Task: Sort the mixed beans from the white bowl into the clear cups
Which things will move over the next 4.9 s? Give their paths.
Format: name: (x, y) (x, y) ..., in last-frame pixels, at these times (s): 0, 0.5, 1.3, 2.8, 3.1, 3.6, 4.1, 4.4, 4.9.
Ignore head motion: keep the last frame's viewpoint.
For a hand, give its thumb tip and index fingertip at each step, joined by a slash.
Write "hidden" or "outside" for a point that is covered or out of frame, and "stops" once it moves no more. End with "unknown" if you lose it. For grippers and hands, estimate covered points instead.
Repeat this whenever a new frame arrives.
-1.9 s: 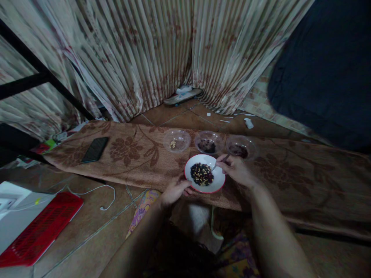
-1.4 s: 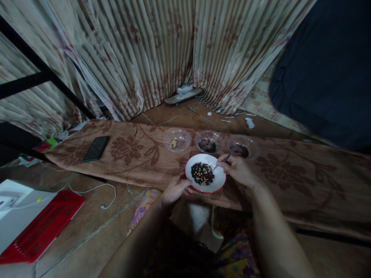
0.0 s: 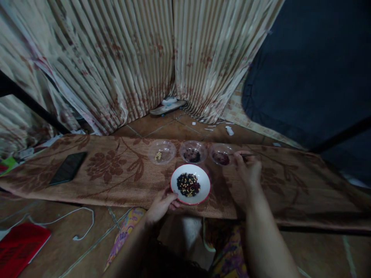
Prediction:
metal tweezers: (239, 156) (207, 174) (205, 175) (211, 169) (205, 173) stops
right hand: (236, 153)/(235, 157) (208, 172)/(208, 175) (203, 176)/(203, 177) (210, 168)/(210, 171) (203, 174)/(203, 176) stops

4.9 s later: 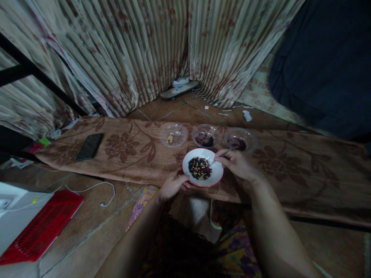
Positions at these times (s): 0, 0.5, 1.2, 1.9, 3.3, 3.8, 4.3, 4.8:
metal tweezers: (217, 158) (261, 138) (204, 161) (219, 155) (216, 159) stops
right hand: (215, 159)/(215, 161) (258, 137)/(256, 140) (202, 163)/(199, 165) (217, 155)/(216, 157) (213, 161)/(213, 164) (214, 162)/(213, 164) (219, 159)/(217, 162) (215, 161)/(214, 163)

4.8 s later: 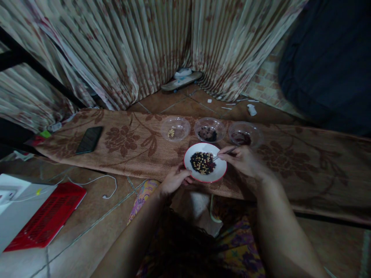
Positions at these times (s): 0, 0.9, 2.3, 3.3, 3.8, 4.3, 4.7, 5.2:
metal tweezers: (222, 155) (221, 154) (233, 140) (221, 149) (219, 150) (233, 134) (232, 135) (220, 149)
right hand: (219, 156)/(217, 159) (217, 156)/(215, 157) (230, 140)/(227, 142) (218, 150)/(216, 153) (217, 151)/(214, 153) (230, 133)/(228, 135) (229, 134)/(226, 136) (216, 150)/(214, 152)

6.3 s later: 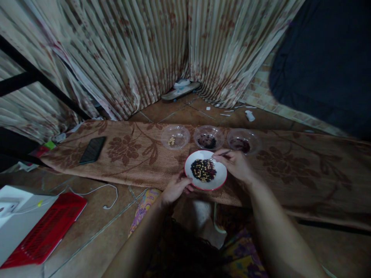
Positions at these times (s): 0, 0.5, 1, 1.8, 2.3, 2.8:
metal tweezers: (217, 157) (230, 139) (219, 155) (216, 157) stops
right hand: (215, 157)/(212, 159) (227, 137)/(225, 140) (217, 155)/(215, 157) (213, 159)/(211, 161) stops

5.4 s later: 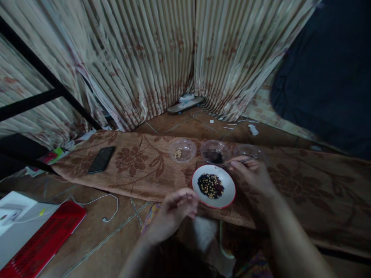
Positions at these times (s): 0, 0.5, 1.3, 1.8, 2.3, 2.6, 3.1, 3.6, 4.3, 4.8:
metal tweezers: (233, 163) (204, 144) (232, 176) (230, 178) (225, 159) (199, 144) (230, 173) (227, 175) (227, 172) (200, 147)
right hand: (231, 161)/(228, 162) (200, 144)/(199, 147) (231, 176)/(229, 178) (230, 176)/(228, 179) (223, 157)/(221, 160) (197, 143)/(196, 146) (231, 172)/(229, 174) (225, 177)/(223, 178) (227, 172)/(224, 173) (198, 147)/(197, 150)

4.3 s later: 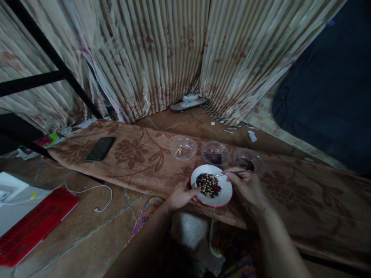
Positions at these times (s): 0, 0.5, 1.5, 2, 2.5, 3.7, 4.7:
metal tweezers: (227, 173) (203, 146) (224, 173) (226, 173) (227, 172) (225, 173) (224, 174)
right hand: (226, 173)/(223, 174) (201, 145)/(199, 148) (223, 174)/(221, 176) (224, 174)/(221, 176) (225, 172)/(223, 175) (224, 174)/(222, 175) (223, 176)/(220, 176)

